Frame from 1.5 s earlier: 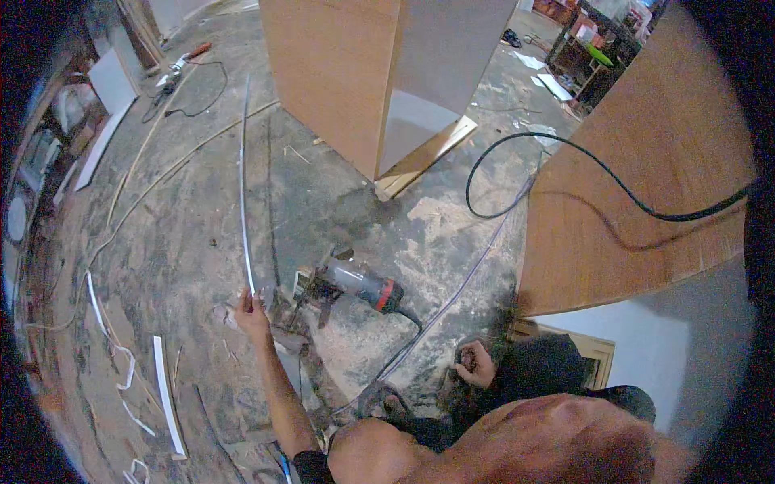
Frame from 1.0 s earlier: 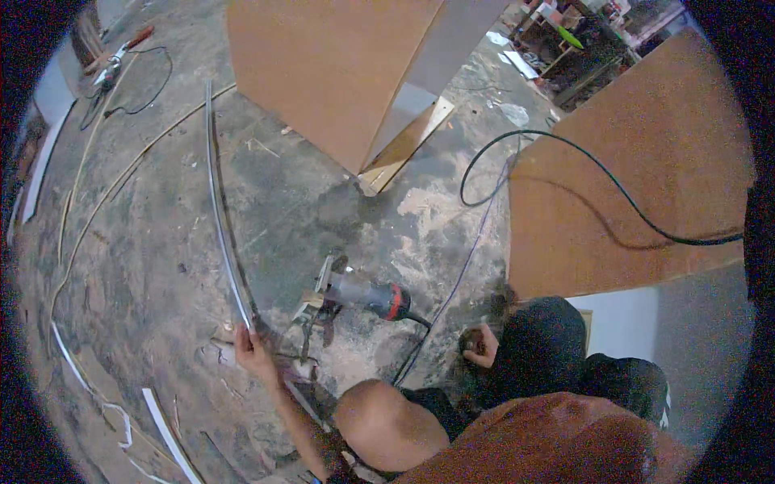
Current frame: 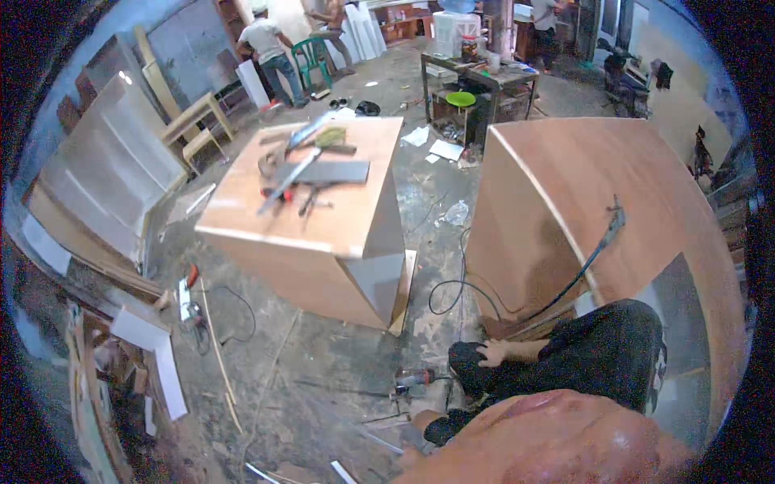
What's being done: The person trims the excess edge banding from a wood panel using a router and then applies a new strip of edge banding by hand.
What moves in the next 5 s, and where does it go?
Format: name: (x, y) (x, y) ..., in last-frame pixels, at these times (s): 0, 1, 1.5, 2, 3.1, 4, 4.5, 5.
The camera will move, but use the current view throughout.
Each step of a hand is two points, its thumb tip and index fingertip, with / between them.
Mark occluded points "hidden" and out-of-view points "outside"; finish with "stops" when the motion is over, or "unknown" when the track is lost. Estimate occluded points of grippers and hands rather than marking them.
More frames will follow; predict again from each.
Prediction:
long aluminium trim strip: (383, 443) (388, 455) (277, 443) (238, 418) (409, 427) (465, 414) (472, 407) (465, 403)
left hand: (409, 412)/(407, 416) (425, 476)/outside (296, 476)/(292, 479) (232, 451)/(228, 451) (323, 378)/(319, 377) (418, 377)/(426, 369) (423, 378)/(430, 377) (424, 383)/(431, 380)
right hand: (479, 369)/(477, 351) (457, 417)/(461, 399) (311, 463)/(306, 460) (257, 466)/(262, 460) (446, 441)/(442, 433) (466, 417)/(465, 416) (459, 405)/(461, 404) (462, 402)/(459, 400)

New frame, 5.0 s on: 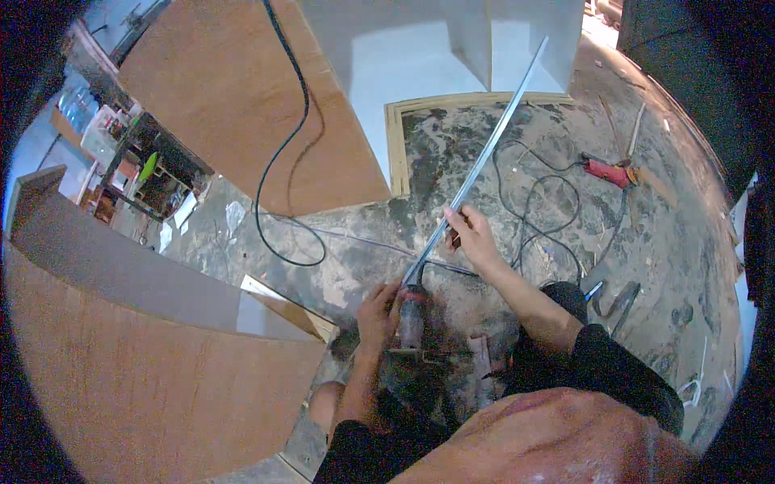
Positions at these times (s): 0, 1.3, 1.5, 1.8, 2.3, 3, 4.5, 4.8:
long aluminium trim strip: (454, 208) (433, 222) (440, 225) (445, 224) (445, 228) (450, 228) (447, 216) (450, 214)
left hand: (404, 293)/(400, 278) (394, 290)/(391, 283) (398, 293)/(393, 285) (410, 292)/(400, 283) (405, 291)/(404, 282) (417, 297)/(406, 285) (409, 294)/(404, 285) (410, 297)/(410, 295)
right hand: (448, 210)/(446, 220) (425, 238)/(432, 245) (440, 223)/(446, 227) (448, 214)/(451, 224) (451, 209)/(450, 230) (451, 212)/(451, 231) (440, 217)/(444, 214) (436, 230)/(450, 231)

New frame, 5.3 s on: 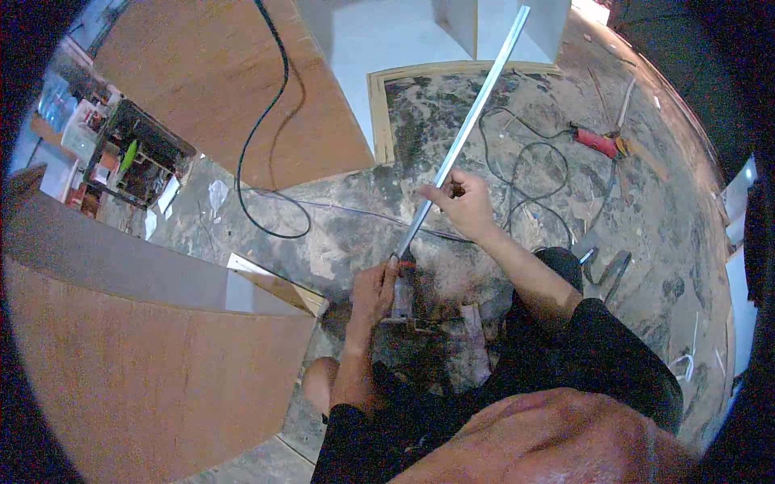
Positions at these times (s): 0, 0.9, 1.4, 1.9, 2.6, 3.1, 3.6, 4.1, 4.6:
long aluminium trim strip: (441, 177) (448, 197) (451, 196) (454, 193) (454, 196) (452, 202) (440, 199) (430, 204) (410, 287)
left hand: (395, 262)/(396, 271) (408, 265)/(397, 268) (398, 262)/(394, 274) (399, 261)/(398, 271) (410, 267)/(405, 268) (416, 271)/(408, 268) (408, 267)/(399, 263) (406, 263)/(400, 264) (395, 344)/(384, 339)
right hand: (422, 192)/(438, 194) (493, 135)/(468, 148) (508, 132)/(476, 142) (509, 133)/(483, 143) (509, 131)/(481, 145) (507, 133)/(483, 143) (475, 145)/(458, 165) (464, 141)/(456, 149) (440, 213)/(441, 217)

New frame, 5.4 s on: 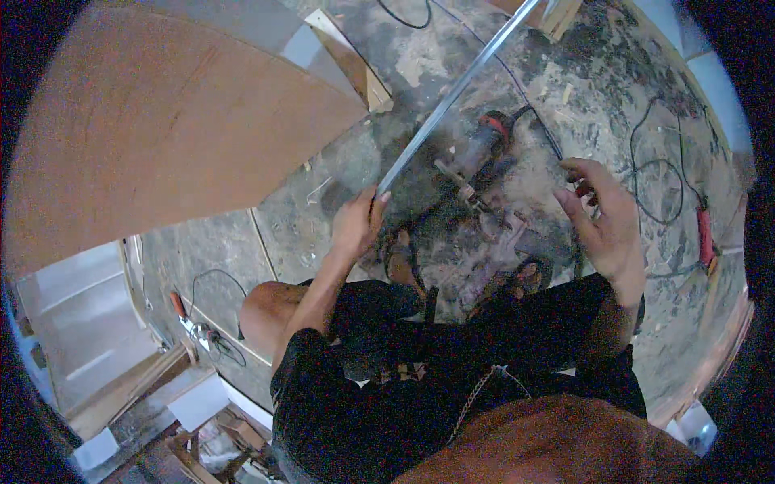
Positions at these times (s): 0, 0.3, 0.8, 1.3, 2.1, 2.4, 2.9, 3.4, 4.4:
long aluminium trim strip: (430, 123) (426, 130) (363, 144) (349, 189) (370, 166) (371, 192) hidden hidden hidden
trim router with red band: (480, 148) (480, 148) (480, 148) (480, 148) (480, 148) (480, 148) (480, 148) (468, 152) (456, 135)
long grey sanding block: (671, 322) (671, 322) (671, 322) (671, 322) (596, 278) (611, 270) (606, 264) stops
pale dusty wood block: (501, 249) (501, 249) (501, 249) (501, 249) (501, 249) (501, 249) (501, 249) (517, 270) (517, 349)
left hand: (386, 196)/(377, 196) (386, 200)/(376, 191) (331, 224)/(337, 214) (340, 227)/(334, 221) (363, 186)/(353, 183) (365, 215)/(357, 208) (450, 164)/(441, 153) (478, 173)/(466, 138) (456, 152)/(454, 121)
right hand: (563, 194)/(570, 166) (570, 203)/(579, 172) (610, 215)/(619, 190) (667, 328)/(668, 324) (583, 308)/(603, 304) (609, 303)/(626, 300) (537, 262)/(550, 243) (518, 267)/(557, 257) (523, 368)/(536, 382)

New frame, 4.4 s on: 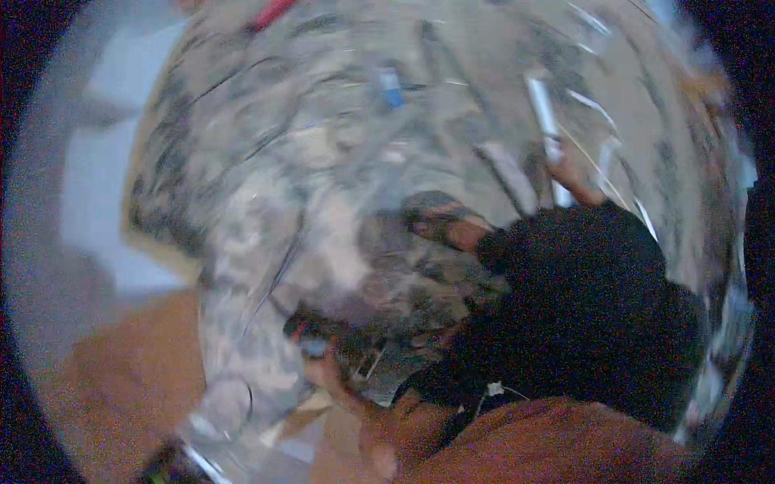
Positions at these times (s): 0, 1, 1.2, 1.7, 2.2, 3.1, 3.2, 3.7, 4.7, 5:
short pale edge banding strip: hidden hidden hidden hidden hidden hidden outside (328, 82) (250, 299) (259, 289)
left hand: (332, 340)/(306, 343) (300, 357)/(274, 356) (279, 356)/(257, 344) (243, 125)/(223, 138) (255, 133)/(239, 138) (255, 135)/(238, 138) (254, 128)/(235, 131) (271, 144)/(242, 156) (226, 310)/(221, 300) (242, 313)/(237, 307)
right hand: (530, 159)/(539, 133) (402, 54)/(401, 40) (327, 42)/(326, 37) (235, 42)/(234, 39) (217, 34)/(206, 32) (208, 24)/(209, 21) outside (353, 75)/(355, 67) (268, 303)/(253, 286) (235, 342)/(213, 314)

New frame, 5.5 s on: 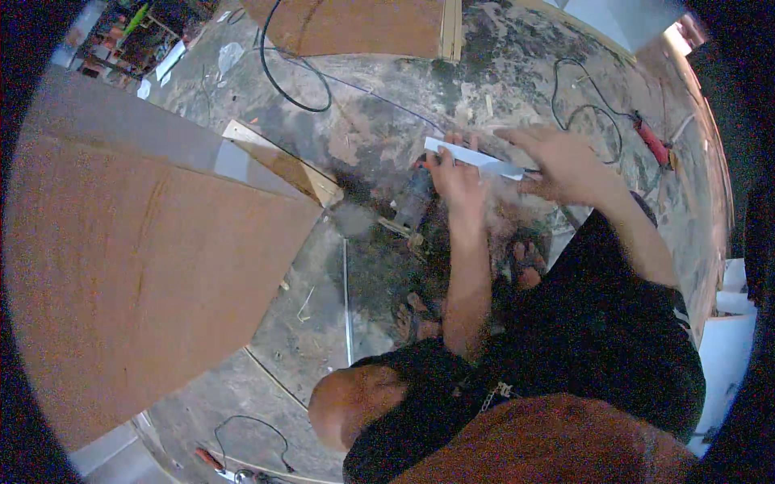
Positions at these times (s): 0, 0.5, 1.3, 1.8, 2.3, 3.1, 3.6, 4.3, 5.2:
short pale edge banding strip: (475, 159) (495, 153) (527, 128) (543, 116) (495, 121) (494, 154) (482, 155) (476, 159) (482, 145)
left hand: (443, 144)/(433, 137) (439, 134)/(444, 121) (377, 157)/(393, 113) (402, 138)/(431, 99) (452, 132)/(459, 120) (411, 138)/(437, 145) (407, 141)/(437, 127) (405, 142)/(437, 142) (416, 136)/(430, 121)
right hand: (523, 188)/(506, 129) (542, 186)/(524, 157) (584, 148)/(577, 137) (582, 126)/(580, 120) (556, 116)/(551, 110) (536, 176)/(525, 147) (540, 165)/(534, 149) (531, 167)/(528, 145) (529, 173)/(520, 148)

